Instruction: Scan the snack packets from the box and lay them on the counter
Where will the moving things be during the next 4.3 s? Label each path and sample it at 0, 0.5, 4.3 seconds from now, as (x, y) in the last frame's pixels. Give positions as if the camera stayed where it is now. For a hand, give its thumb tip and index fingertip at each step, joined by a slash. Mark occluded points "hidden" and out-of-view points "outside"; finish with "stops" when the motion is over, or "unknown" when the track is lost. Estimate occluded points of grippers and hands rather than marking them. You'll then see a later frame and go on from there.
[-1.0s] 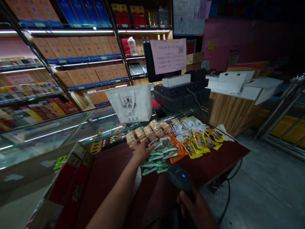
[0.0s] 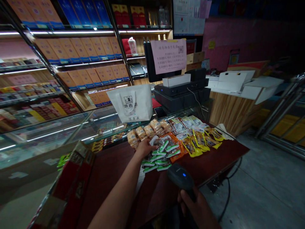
black handheld barcode scanner: (182, 178) (182, 180) (197, 165)
left hand: (156, 148)/(153, 146) (153, 142)/(153, 144) (136, 160)/(139, 158)
right hand: (179, 189)/(179, 198) (180, 190)/(179, 199) (194, 175)/(191, 184)

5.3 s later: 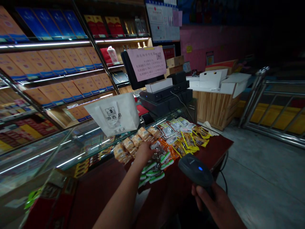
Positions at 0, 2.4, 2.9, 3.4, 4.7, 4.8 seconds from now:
black handheld barcode scanner: (196, 172) hidden hidden (158, 199) (184, 168) (182, 164)
green-edged clear snack packet: (157, 148) outside outside hidden hidden hidden
left hand: (156, 151)/(154, 148) outside outside (41, 192)/(43, 183) (156, 175)/(152, 178) (160, 186)/(156, 188)

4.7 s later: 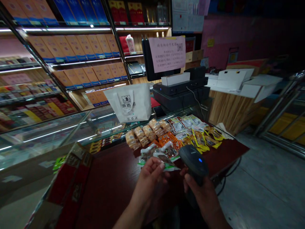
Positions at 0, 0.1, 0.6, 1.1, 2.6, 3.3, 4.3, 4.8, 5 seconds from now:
black handheld barcode scanner: (194, 163) (193, 159) (191, 160) (190, 150) (133, 149) (135, 151) (138, 145) (154, 126) (153, 126)
green-edged clear snack packet: (165, 163) (170, 165) (171, 184) (151, 160) (111, 145) (44, 166) (40, 203) hidden hidden
left hand: (166, 163)/(160, 165) (170, 174)/(164, 175) (160, 172)/(162, 172) (147, 166)/(144, 169) (110, 152)/(112, 153) (45, 180)/(52, 175) (32, 184)/(33, 183) (136, 158)/(134, 164) (144, 160)/(138, 168)
right hand: (185, 173)/(184, 174) (180, 169)/(183, 167) (179, 179)/(180, 172) (179, 162)/(182, 169) (131, 157)/(135, 164) (133, 160)/(139, 169) (135, 153)/(139, 159) (152, 132)/(151, 133) (152, 132)/(151, 134)

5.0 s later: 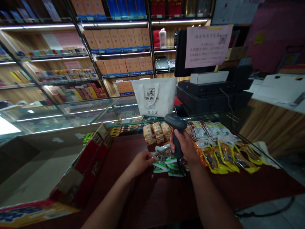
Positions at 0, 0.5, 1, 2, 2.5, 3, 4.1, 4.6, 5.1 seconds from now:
black handheld barcode scanner: (176, 124) (160, 134) (146, 149) (143, 152) (146, 151) (149, 149) (174, 129) (185, 127) (187, 130)
green-edged clear snack packet: (161, 153) (140, 145) (133, 142) (132, 143) (121, 139) (44, 155) hidden hidden hidden
left hand: (159, 157)/(151, 162) (133, 143)/(132, 145) (125, 143)/(125, 143) (125, 144)/(125, 142) (111, 145)/(111, 144) (28, 157)/(22, 161) (146, 160)/(150, 159) (150, 150)/(152, 149) (148, 151)/(150, 151)
right hand: (174, 130)/(172, 132) (158, 141)/(160, 147) (143, 158)/(148, 160) (142, 163)/(146, 164) (143, 162)/(148, 164) (146, 159)/(150, 163) (169, 138)/(169, 143) (179, 133)/(179, 139) (180, 136)/(179, 142)

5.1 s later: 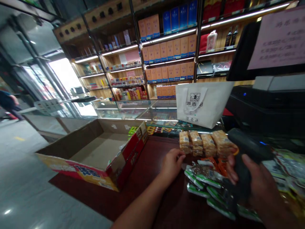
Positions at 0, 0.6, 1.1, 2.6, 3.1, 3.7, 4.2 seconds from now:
black handheld barcode scanner: (249, 148) (262, 145) (250, 145) (209, 139) (195, 152) (196, 152) (199, 155)
green-edged clear snack packet: hidden (204, 167) (203, 171) (175, 138) (175, 136) (171, 136) hidden
left hand: (182, 156)/(184, 157) (207, 178)/(203, 158) (200, 163)/(203, 161) (169, 137)/(167, 137) (170, 140)/(169, 139) (167, 138)/(166, 138) unknown
right hand: (235, 154)/(231, 160) (254, 150)/(247, 150) (242, 152)/(237, 152) (199, 152)/(200, 152) (192, 160)/(192, 167) (192, 161)/(192, 167) (193, 165)/(193, 176)

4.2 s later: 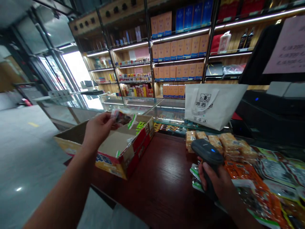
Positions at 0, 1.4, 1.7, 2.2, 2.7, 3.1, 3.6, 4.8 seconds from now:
black handheld barcode scanner: (208, 153) (236, 139) (233, 140) (228, 141) (219, 142) (215, 143) (207, 149) (203, 151)
green-edged clear snack packet: hidden (201, 168) (201, 167) (202, 164) (195, 151) (196, 156) (192, 163) (179, 136)
right hand: (201, 162)/(201, 173) (233, 146)/(225, 147) (228, 147)/(222, 148) (222, 148)/(218, 149) (207, 153)/(210, 151) (204, 156)/(208, 152) (202, 165)/(204, 162) (199, 159)/(198, 162)

